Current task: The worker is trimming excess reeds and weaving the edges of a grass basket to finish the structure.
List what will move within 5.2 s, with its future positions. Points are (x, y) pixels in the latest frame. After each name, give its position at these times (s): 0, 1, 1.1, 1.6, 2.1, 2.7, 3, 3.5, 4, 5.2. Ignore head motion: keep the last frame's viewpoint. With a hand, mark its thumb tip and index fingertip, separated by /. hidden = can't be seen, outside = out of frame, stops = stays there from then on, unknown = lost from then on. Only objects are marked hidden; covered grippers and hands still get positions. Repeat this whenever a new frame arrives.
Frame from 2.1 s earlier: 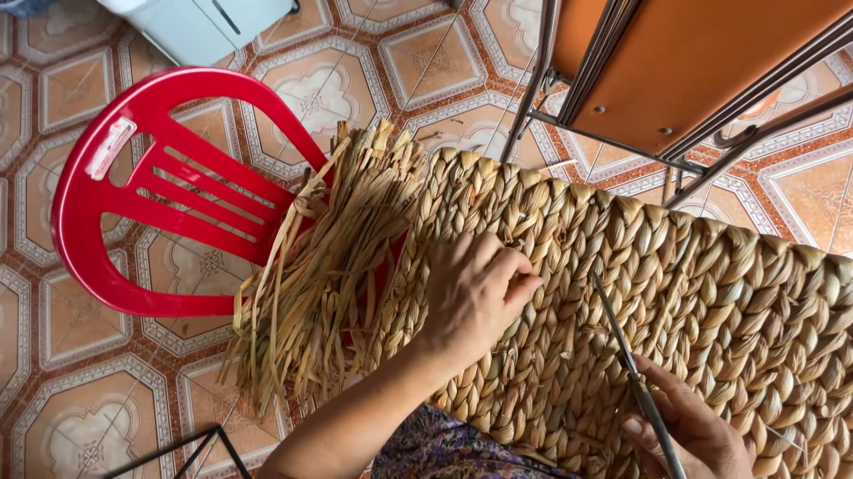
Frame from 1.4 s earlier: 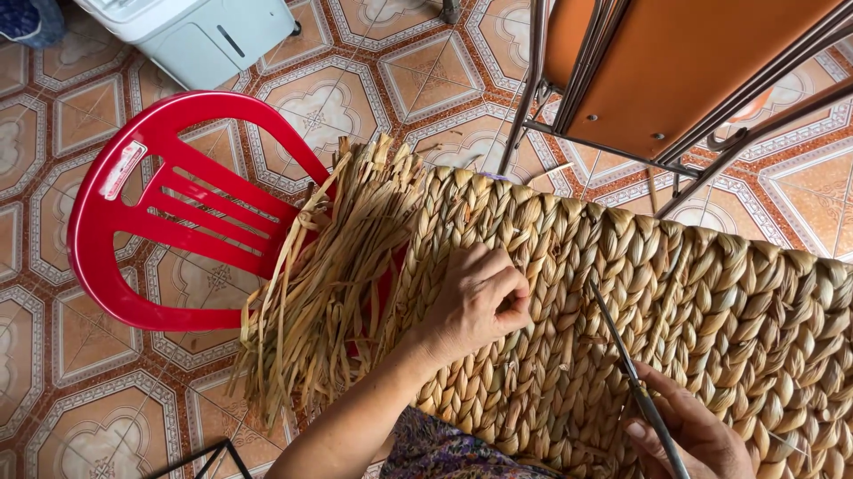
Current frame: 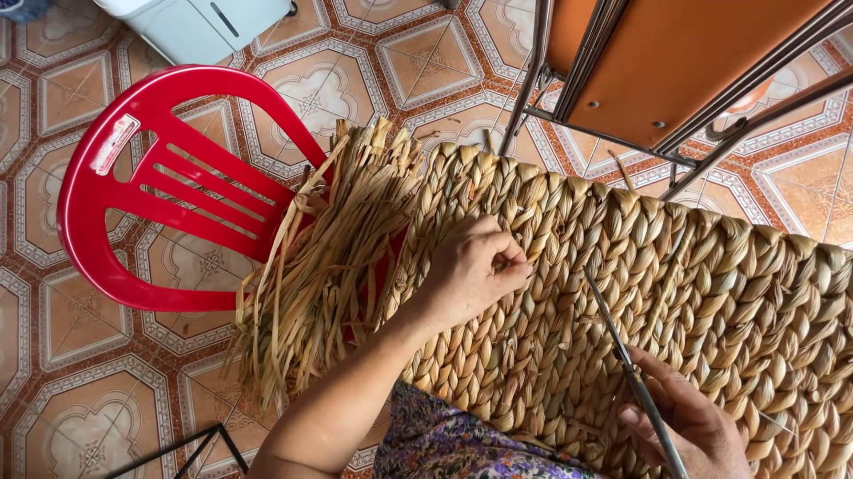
metal scissors: (630, 371) (630, 368) (631, 369) (632, 372) (630, 375) (642, 374) (645, 372) (612, 355) (586, 335) (556, 294)
woven grass basket: (613, 322) (609, 322) (610, 321) (605, 321) (610, 324) (604, 315) stops
left hand: (526, 271)/(509, 269) (523, 266)/(507, 261) (523, 272)/(507, 265) (525, 300)/(510, 296) (508, 312)/(496, 312) (516, 328)/(501, 311) (519, 301)/(498, 295) (506, 297)/(497, 298) (507, 297)/(500, 298) (492, 219)/(492, 216)
right hand: (634, 419)/(639, 366) (631, 417)/(639, 362) (632, 418)/(642, 363) (633, 419)/(643, 365) (629, 423)/(638, 369) (642, 420)/(646, 362) (647, 422)/(652, 365) (624, 426)/(624, 352) (604, 390)/(600, 322) (570, 341)/(562, 281)

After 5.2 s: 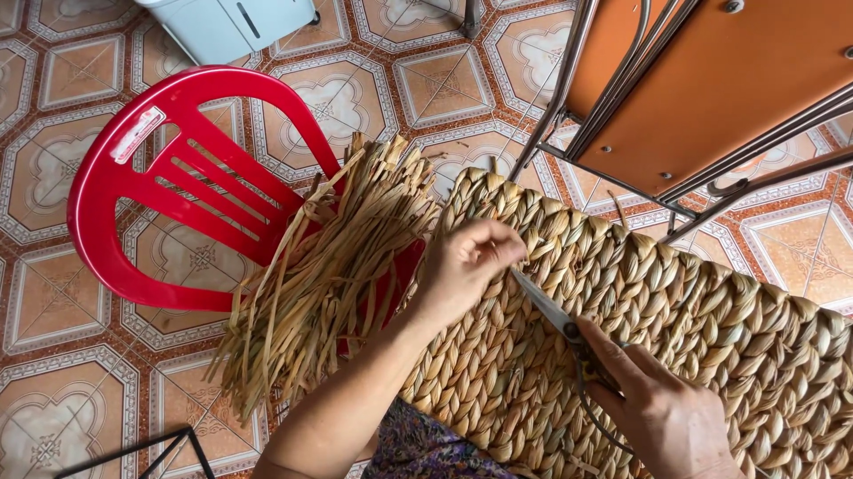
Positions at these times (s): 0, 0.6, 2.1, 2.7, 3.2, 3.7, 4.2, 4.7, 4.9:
metal scissors: (572, 331) (650, 340) (661, 401) (668, 447) (636, 459) (613, 453) (664, 454) (623, 475) outside
woven grass basket: (620, 353) (621, 357) (645, 362) (629, 350) (626, 334) (635, 340) stops
left hand: (519, 251)/(519, 248) (547, 276)/(532, 275) (610, 342)/(610, 338) (542, 378)/(525, 364) (551, 379)/(537, 373) (554, 383)/(544, 373) (540, 359)/(544, 344) (564, 397)/(561, 371) (560, 402)/(549, 393)
right hand: (581, 379)/(580, 319) (659, 400)/(667, 336) (672, 463)/(677, 392) outside/(686, 440) outside/(666, 460) outside/(631, 455) outside/(689, 464) outside/(640, 469) outside/(631, 474)

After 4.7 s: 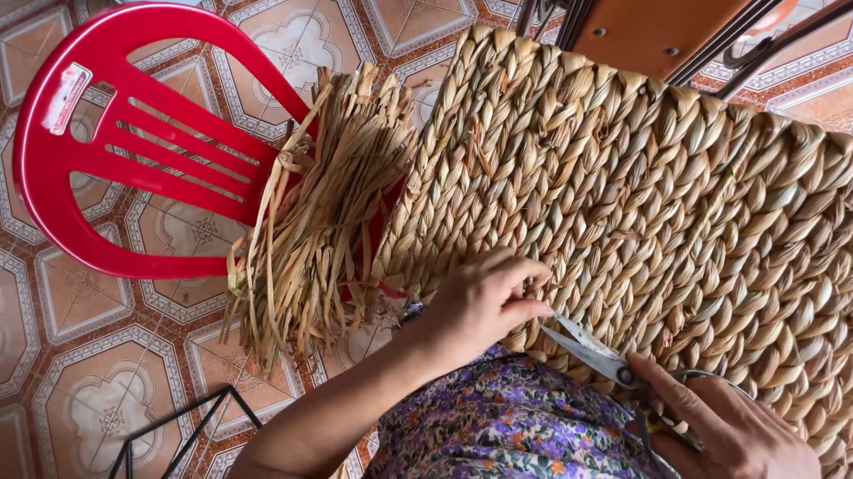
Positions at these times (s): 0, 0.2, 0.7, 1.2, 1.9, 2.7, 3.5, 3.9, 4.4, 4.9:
metal scissors: (625, 377) (617, 382) (618, 378) (628, 343) (600, 344) (635, 409) (608, 294) (544, 268) (532, 282) (568, 280)
woven grass basket: (613, 226) (617, 233) (617, 234) (615, 241) (619, 252) (615, 233) (606, 268) (583, 263) stops
left hand: (547, 308)/(542, 283) (543, 313)/(533, 307) (502, 258)/(503, 261) (527, 310)/(510, 304) (547, 294)/(537, 289) (525, 321)/(517, 320) (428, 204)/(409, 165) (455, 201)/(449, 199) (419, 175)/(417, 178) (399, 184)/(382, 169)
right hand: (648, 435)/(641, 368) (644, 441)/(632, 375) (641, 415)/(632, 366) (657, 402)/(649, 330) (636, 403)/(616, 335) (673, 463)/(652, 400) (618, 354)/(625, 281) (561, 320)/(549, 256) (544, 328)/(537, 266) (587, 329)/(583, 272)

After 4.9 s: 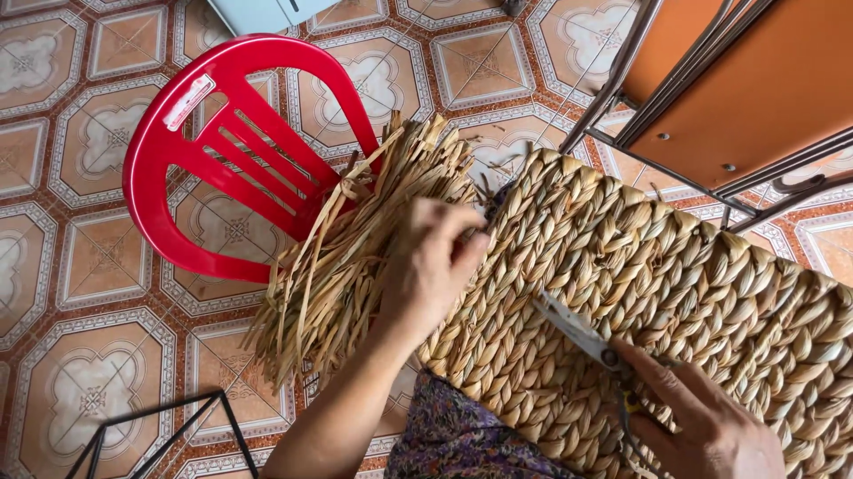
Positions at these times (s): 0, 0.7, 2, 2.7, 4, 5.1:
metal scissors: (610, 358) (611, 308) (612, 300) (580, 280) (552, 350) (525, 331)
woven grass basket: (637, 349) (635, 351) (634, 338) (624, 331) stops
left hand: (477, 237)/(466, 221) (518, 264)/(504, 260) (509, 216)/(507, 200) (518, 227)/(519, 213) (471, 309)/(474, 276) (465, 312)/(474, 296)
right hand: (623, 410)/(627, 354) (631, 367)/(631, 307) (614, 356)/(621, 294) (614, 325)/(584, 279) (577, 415)/(571, 348) (543, 384)/(534, 311)

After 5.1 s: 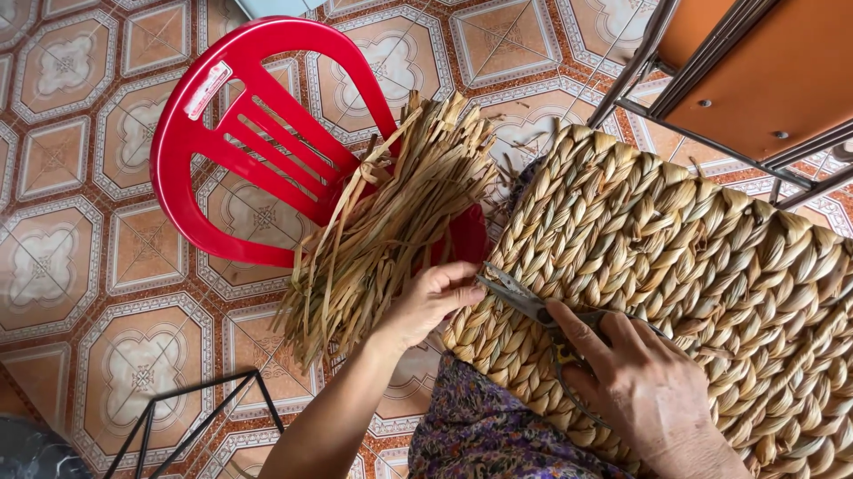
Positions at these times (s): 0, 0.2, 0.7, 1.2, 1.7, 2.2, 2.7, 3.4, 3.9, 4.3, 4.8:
metal scissors: (545, 315) (543, 314) (636, 338) (686, 283) (687, 297) (688, 298) (660, 298) (716, 313) (707, 302) (690, 308) (719, 290)
woven grass basket: (653, 317) (656, 318) (689, 334) (698, 338) (697, 316) (706, 327) (703, 331) (707, 336) (708, 336) (706, 333) (715, 339)
left hand: (483, 296)/(491, 280) (488, 298)/(496, 285) (492, 295)/(499, 280) (604, 191)/(588, 129) (620, 209)/(626, 153) (617, 208)/(623, 161) (621, 214)/(619, 174) (628, 227)/(617, 215) (635, 222)/(623, 218) (637, 225)/(619, 219) (624, 223)/(613, 223)
right hand: (564, 370)/(554, 295) (563, 365)/(553, 298) (640, 394)/(651, 335) (692, 359)/(696, 288) (710, 382)/(709, 308) (707, 383)/(704, 314) (717, 365)/(683, 306) (725, 397)/(735, 325) (721, 383)/(727, 310) (710, 391)/(702, 319) (727, 370)/(752, 278)

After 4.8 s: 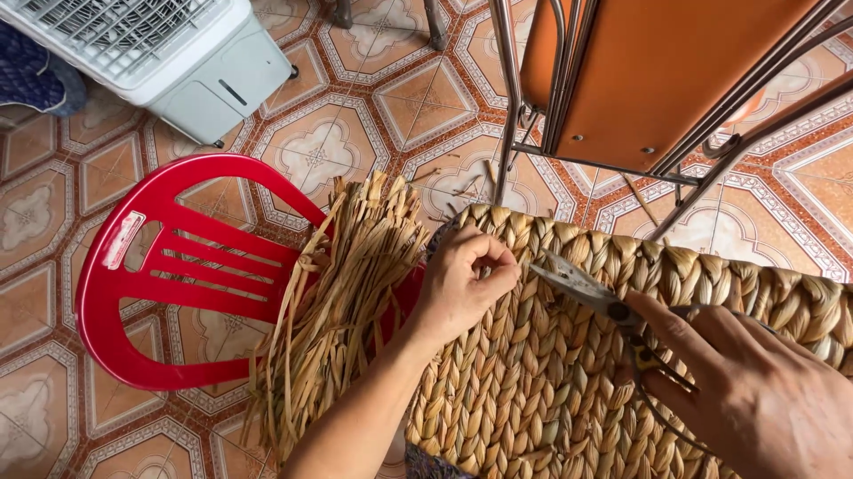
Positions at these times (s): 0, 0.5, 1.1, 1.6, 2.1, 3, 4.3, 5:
metal scissors: (618, 311) (600, 351) (635, 351) (634, 351) (611, 342) (668, 395) (675, 396) (683, 351)
woven grass basket: (616, 366) (614, 361) (623, 366) (626, 369) (641, 367) (630, 373) (638, 366) (644, 370)
left hand: (513, 273)/(504, 275) (474, 235)/(470, 237) (539, 309)/(526, 300) (547, 297)/(532, 300) (540, 291)/(529, 297) (431, 253)/(451, 237) (424, 242)/(443, 246) (546, 287)/(535, 282)
right hand: (647, 388)/(640, 295) (634, 419)/(617, 345) (680, 420)/(651, 363) (689, 412)/(654, 348) (689, 395)/(631, 343) (696, 460)/(691, 384) (701, 475)/(694, 393) (712, 423)/(708, 343)

